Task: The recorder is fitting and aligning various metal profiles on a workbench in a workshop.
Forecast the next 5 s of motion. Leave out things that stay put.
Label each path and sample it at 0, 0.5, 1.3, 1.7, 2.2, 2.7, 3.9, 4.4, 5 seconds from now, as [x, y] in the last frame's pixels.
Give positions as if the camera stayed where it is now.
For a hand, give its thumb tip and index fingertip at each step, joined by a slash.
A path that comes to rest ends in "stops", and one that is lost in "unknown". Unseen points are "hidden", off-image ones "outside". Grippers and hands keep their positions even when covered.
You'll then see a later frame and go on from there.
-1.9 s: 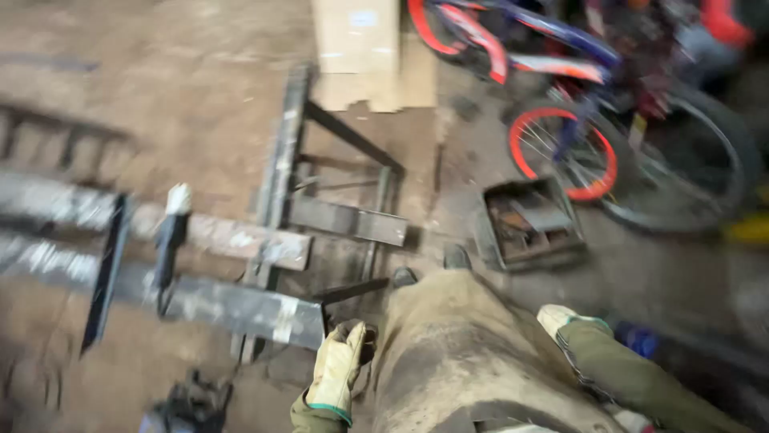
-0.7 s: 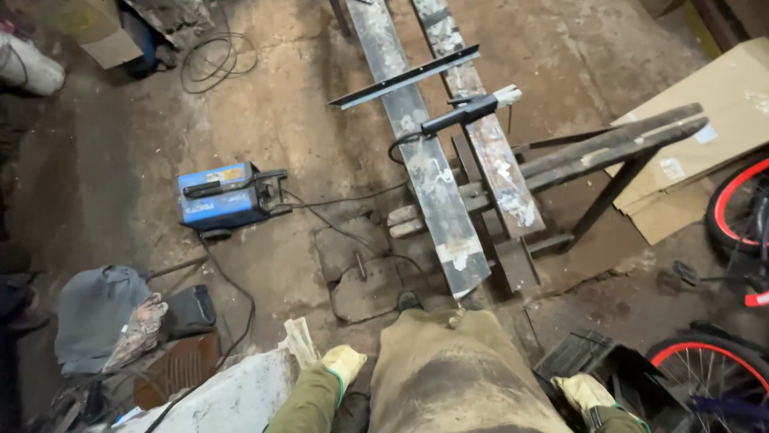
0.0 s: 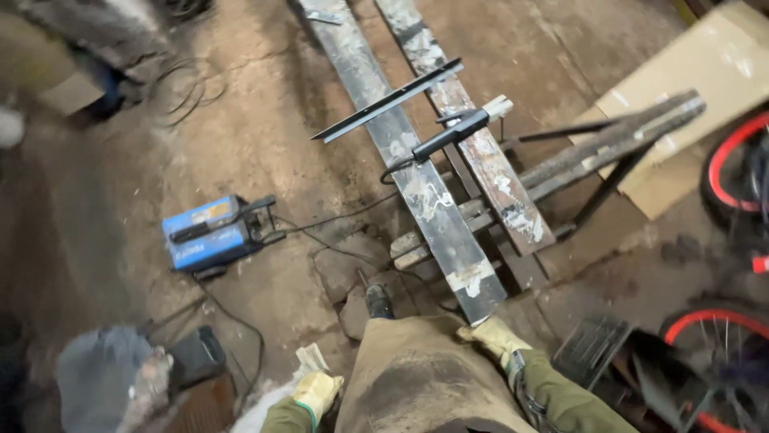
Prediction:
left hand: [341, 381]/[330, 388] [275, 335]/[266, 338] [289, 356]/[283, 356] [277, 351]/[265, 354] [257, 331]/[248, 331] [267, 357]/[254, 359] unknown
right hand: [457, 327]/[457, 325] [435, 317]/[429, 325] [438, 318]/[435, 326] [451, 336]/[459, 354] [461, 362]/[462, 366] [468, 340]/[468, 341] [399, 245]/[442, 230] [317, 37]/[334, 57] outside

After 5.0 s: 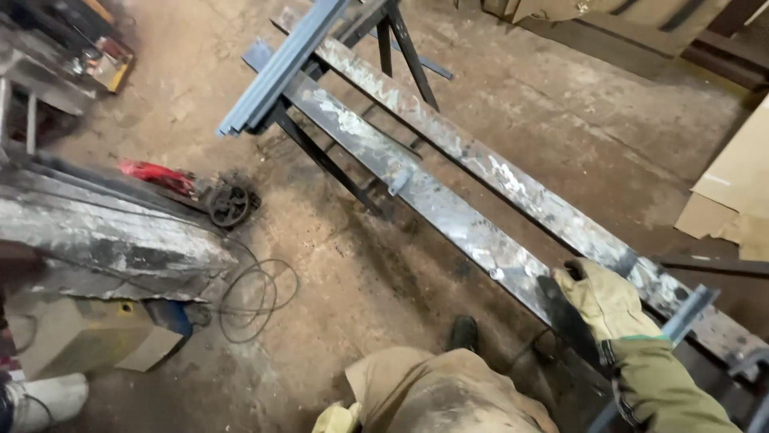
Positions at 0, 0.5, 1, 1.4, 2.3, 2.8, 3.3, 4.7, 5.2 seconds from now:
short steel angle profile with holes: [658, 351] [658, 351] [658, 351] [658, 351] [658, 351] [658, 351] [658, 351] [609, 401] [627, 373]
long rusty paint-marked steel beam: [523, 192] [519, 194] [494, 251] [513, 252] [523, 231] [541, 259] [553, 273] [572, 241] [558, 213]
left hand: [357, 400]/[345, 403] [349, 202]/[338, 197] [354, 126]/[368, 98] [358, 129]/[369, 120] [409, 135]/[426, 119] [457, 170]/[489, 130] [484, 177]/[492, 144] [583, 244]/[620, 218] [456, 114]/[456, 132]
right hand: [555, 272]/[569, 267] [494, 201]/[528, 167] [459, 202]/[476, 183] [480, 201]/[498, 177] [487, 216]/[516, 216] [619, 317]/[610, 310] [609, 314]/[616, 334] [599, 365]/[611, 370] unknown

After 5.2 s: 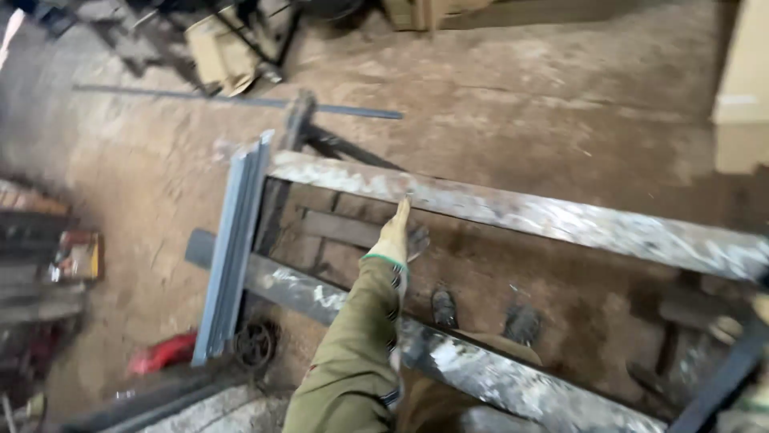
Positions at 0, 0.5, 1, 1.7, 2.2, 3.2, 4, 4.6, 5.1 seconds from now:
long blue-grey steel angle profile: hidden hidden hidden hidden hidden hidden hidden [284, 231] [300, 237]
long rusty paint-marked steel beam: [565, 220] [547, 212] [534, 209] [575, 164] stops
small flat metal piece: hidden hidden hidden [409, 328] [376, 337] [326, 351] [345, 268] stops
left hand: [407, 201]/[416, 211] [398, 179]/[398, 176] [390, 179]/[392, 184] [365, 259]/[356, 247] [417, 370]/[412, 312] [290, 360]/[297, 359] [238, 280]/[208, 267] [262, 323]/[235, 299] [267, 340]/[254, 304]

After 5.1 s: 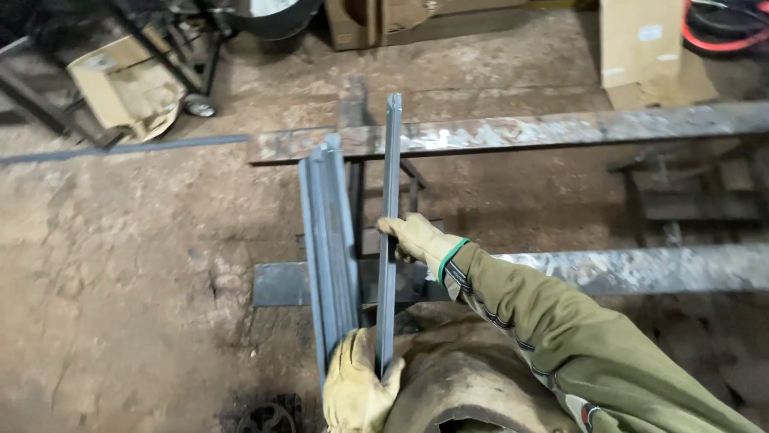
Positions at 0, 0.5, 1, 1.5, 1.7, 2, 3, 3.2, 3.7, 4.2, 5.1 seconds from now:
long blue-grey steel angle profile: [389, 235] [561, 280] [653, 312] [670, 303] [647, 297] [664, 297] [627, 267] [623, 267] [628, 268] [665, 271] [634, 262]
left hand: [403, 362]/[359, 330] [440, 354]/[435, 343] [509, 311]/[489, 267] [562, 314]/[556, 286] [508, 289]/[505, 284] [536, 302]/[526, 278] [494, 274]/[500, 269] [491, 272]/[502, 277] [496, 274]/[503, 274] [578, 287]/[565, 268] [556, 295]/[537, 267]
right hand: [380, 221]/[387, 236] [567, 272]/[559, 289] [658, 305]/[636, 314] [658, 297]/[634, 296] [662, 292]/[637, 297] [668, 290]/[644, 298] [660, 274]/[633, 273] [661, 275]/[636, 270] [664, 273]/[634, 282] [647, 273]/[642, 297] [620, 282]/[641, 255]

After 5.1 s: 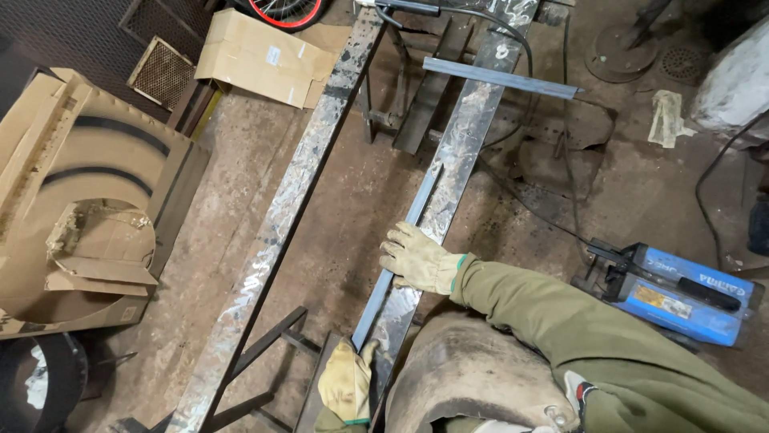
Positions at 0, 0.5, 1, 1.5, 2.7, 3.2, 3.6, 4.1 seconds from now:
short steel angle profile with holes: [500, 78] [500, 78] [500, 78] [509, 90] [394, 111] [384, 115] [402, 112] [405, 116]
long blue-grey steel angle profile: [392, 265] [395, 265] [403, 277] [388, 314] [380, 315] stops
left hand: [381, 353]/[351, 353] [382, 338]/[356, 344] [401, 316]/[378, 315] [402, 321]/[379, 317] [389, 317]/[372, 311] stops
right hand: [399, 290]/[387, 259] [400, 292]/[385, 264] [431, 262]/[420, 226] [495, 111]/[502, 92] [390, 126]/[403, 121] [385, 124]/[386, 121] [402, 112]/[399, 121] [407, 118]/[408, 129]

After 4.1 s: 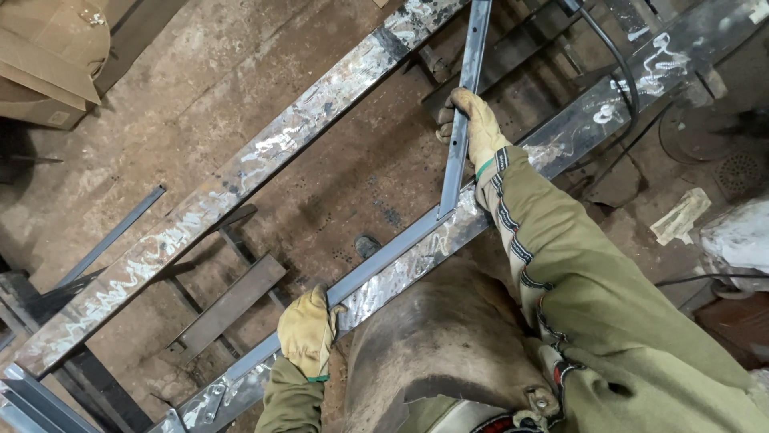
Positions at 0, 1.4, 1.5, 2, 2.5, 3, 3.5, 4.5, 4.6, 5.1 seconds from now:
short steel angle profile with holes: [464, 106] [460, 110] [461, 111] [451, 100] [366, 36] [267, 159] [260, 167] [399, 47] [399, 43] [407, 51]
long blue-grey steel angle profile: [329, 297] [326, 295] [326, 295] [328, 298] [349, 297] [339, 315] [335, 310] [342, 314] [341, 312] [334, 308]
left hand: [343, 304]/[323, 296] [343, 303]/[319, 291] [343, 303]/[319, 291] [342, 303]/[321, 290] [333, 302]/[336, 305] [341, 311]/[338, 311] [342, 308]/[334, 304] [355, 324]/[329, 298] [355, 323]/[329, 297] [349, 319]/[325, 293]
right hand: [459, 91]/[453, 102] [455, 95]/[451, 105] [455, 95]/[451, 105] [441, 84]/[446, 99] [369, 58]/[378, 38] [283, 164]/[285, 146] [282, 167]/[277, 149] [383, 63]/[406, 55] [383, 64]/[406, 57] [393, 71]/[409, 55]

